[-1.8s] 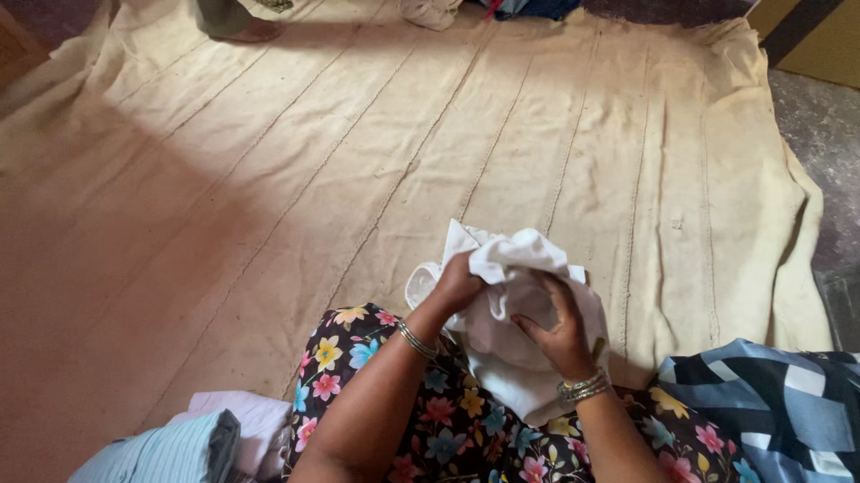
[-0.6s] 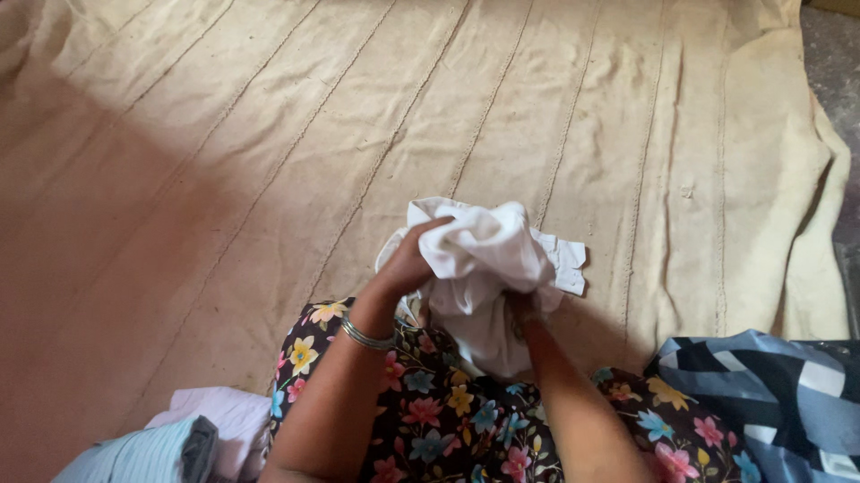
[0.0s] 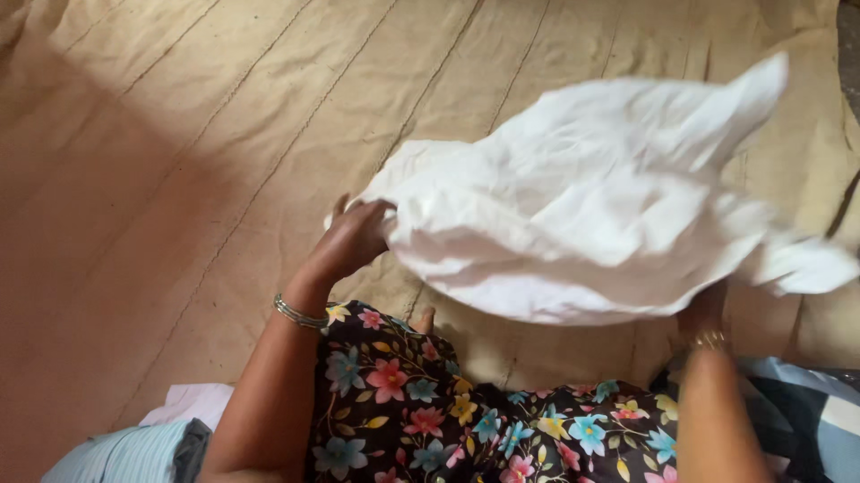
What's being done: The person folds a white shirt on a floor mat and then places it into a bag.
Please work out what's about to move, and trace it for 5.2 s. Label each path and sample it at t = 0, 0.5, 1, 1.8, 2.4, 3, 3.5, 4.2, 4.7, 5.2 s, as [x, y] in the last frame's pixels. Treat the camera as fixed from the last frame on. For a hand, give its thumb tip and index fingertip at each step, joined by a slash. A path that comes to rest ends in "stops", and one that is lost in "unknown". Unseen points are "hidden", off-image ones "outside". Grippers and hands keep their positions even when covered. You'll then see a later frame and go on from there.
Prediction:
white shirt: [578, 208] [510, 251] [518, 249] [519, 249] [509, 227] [508, 244] [495, 250] [494, 237] [487, 234] [508, 129]
left hand: [389, 243]/[394, 209] [478, 337]/[492, 277] [471, 302]/[473, 286] [473, 282]/[477, 273] [530, 319]/[541, 239] [465, 248]/[444, 177] [480, 349]/[481, 344] [448, 247]/[443, 212] [436, 249]/[431, 250] [443, 137]/[438, 124]
right hand: [664, 287]/[688, 270] [549, 339]/[556, 293] [558, 317]/[552, 299] [526, 330]/[535, 296] [528, 294]/[530, 281] [514, 331]/[510, 314] [537, 347]/[524, 320] [526, 286]/[555, 239] [527, 258]/[533, 246] [581, 115]/[589, 107]

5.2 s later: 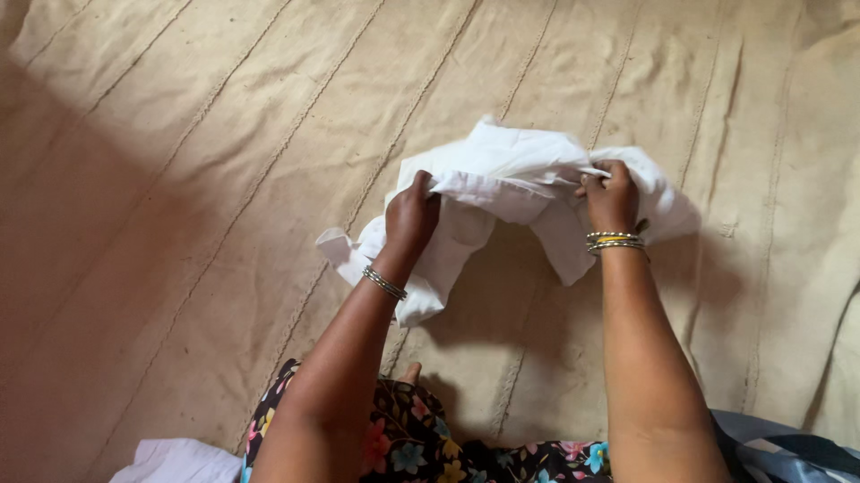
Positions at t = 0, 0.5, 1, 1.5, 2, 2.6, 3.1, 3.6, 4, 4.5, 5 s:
white shirt: [504, 188] [488, 202] [542, 254] [519, 227] [550, 249] [506, 276] [508, 273] [500, 275] [504, 274] [512, 278] [503, 279]
left hand: [432, 198]/[427, 183] [504, 284]/[510, 249] [437, 319]/[441, 301] [399, 159]/[397, 165] [343, 273]/[336, 278] [447, 375]/[443, 342] [433, 370]/[431, 360] [510, 354]/[492, 314] [479, 316]/[444, 289] [481, 324]/[448, 295] [457, 313]/[425, 289]
right hand: [584, 174]/[593, 165] [531, 279]/[529, 275] [757, 309]/[747, 294] [728, 259]/[708, 252] [753, 343]/[760, 336] [667, 372]/[680, 384] [684, 376]/[739, 406] [516, 339]/[542, 319] [615, 329]/[661, 334] [597, 336]/[634, 333] [578, 334]/[610, 324]

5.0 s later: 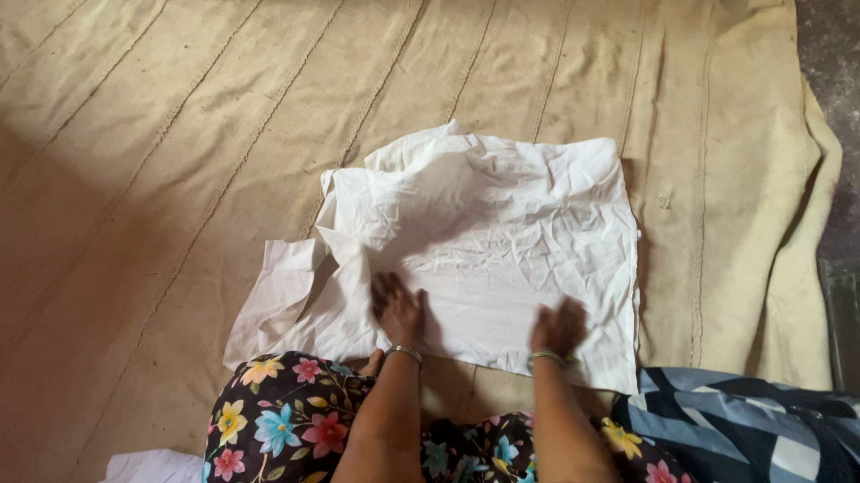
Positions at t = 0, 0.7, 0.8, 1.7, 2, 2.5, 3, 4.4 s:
left hand: [425, 291]/[394, 271] [444, 305]/[405, 281] [467, 335]/[433, 292] [422, 349]/[419, 314] [410, 322]/[406, 307] [422, 310]/[422, 308] [422, 320]/[426, 309] [380, 246]/[386, 242]
right hand: [542, 301]/[570, 289] [521, 309]/[556, 292] [499, 324]/[529, 298] [561, 369]/[558, 351] [575, 367]/[564, 350] [563, 348]/[563, 348] [570, 355]/[576, 349] [640, 315]/[638, 301]

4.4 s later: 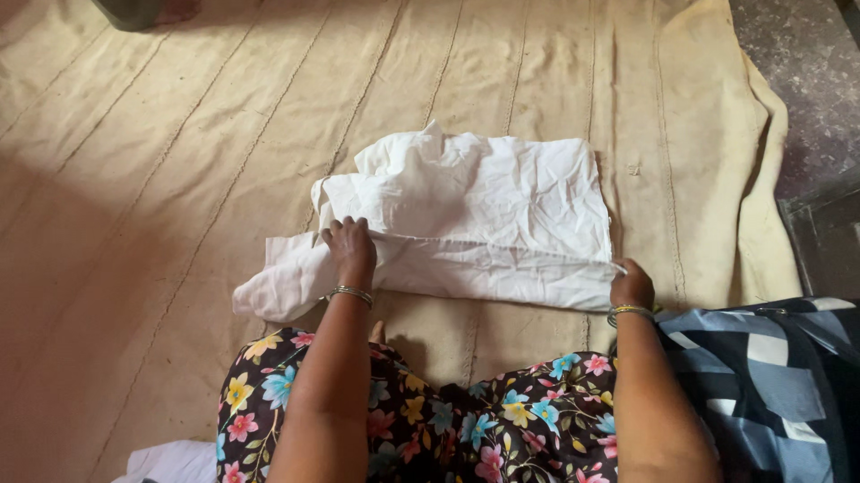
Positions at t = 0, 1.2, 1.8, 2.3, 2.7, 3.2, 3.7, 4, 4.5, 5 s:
white shirt: [457, 225] [453, 227] [457, 244] [455, 252] [458, 251] [453, 249] [460, 247] [454, 247] [461, 247] [473, 242]
left hand: [363, 235]/[368, 232] [408, 286]/[409, 288] [425, 313]/[422, 301] [431, 316]/[418, 285] [436, 309]/[402, 285] [430, 316]/[408, 282] [427, 307]/[403, 278] stops
right hand: [615, 271]/[611, 259] [554, 289]/[542, 283] [561, 317]/[561, 318] [518, 314]/[535, 284] [480, 328]/[473, 315] [417, 310]/[410, 304] [374, 303]/[364, 281] [357, 317]/[343, 314] [367, 283]/[355, 269] [452, 260]/[460, 250]

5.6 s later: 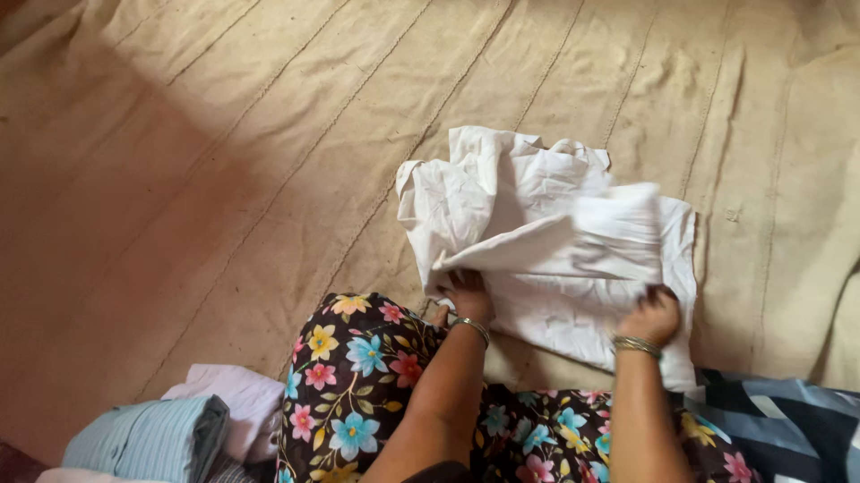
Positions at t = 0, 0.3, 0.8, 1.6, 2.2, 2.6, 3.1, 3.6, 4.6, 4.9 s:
left hand: [483, 291]/[470, 266] [473, 287]/[462, 270] [481, 263]/[469, 228] [483, 246]/[482, 228] [471, 301]/[469, 300] [440, 249]/[438, 250] [423, 265]/[407, 262] [443, 263]/[443, 263] [475, 263]/[477, 258] [470, 265]/[466, 259]
right hand: [664, 289]/[660, 284] [681, 302]/[690, 300] [666, 293]/[694, 286] [648, 287]/[644, 278] [611, 270]/[607, 267] [701, 289]/[704, 277] [709, 317]/[692, 322] [649, 307]/[666, 314] [673, 344]/[687, 346] [691, 333]/[707, 332]

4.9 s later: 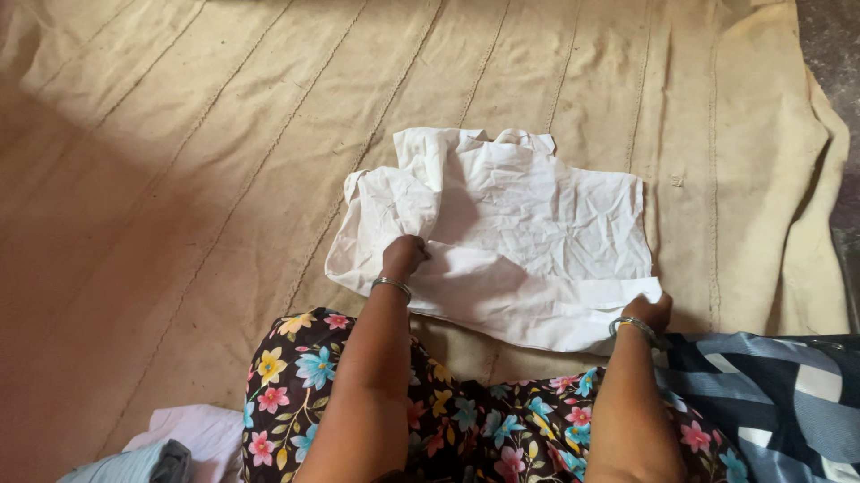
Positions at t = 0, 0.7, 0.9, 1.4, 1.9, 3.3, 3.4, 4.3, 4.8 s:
left hand: [426, 260]/[421, 254] [460, 273]/[451, 272] [411, 257]/[401, 261] [431, 271]/[417, 260] [426, 240]/[427, 237] [428, 226]/[418, 222] [419, 238]/[406, 240] [359, 201]/[331, 182] [373, 215]/[353, 208]
right hand: [641, 293]/[656, 289] [550, 283]/[556, 283] [578, 297]/[610, 289] [511, 287]/[528, 259] [477, 318]/[495, 279] [478, 317]/[494, 278] [476, 317]/[493, 278] [415, 292]/[422, 277] [410, 311]/[408, 278]

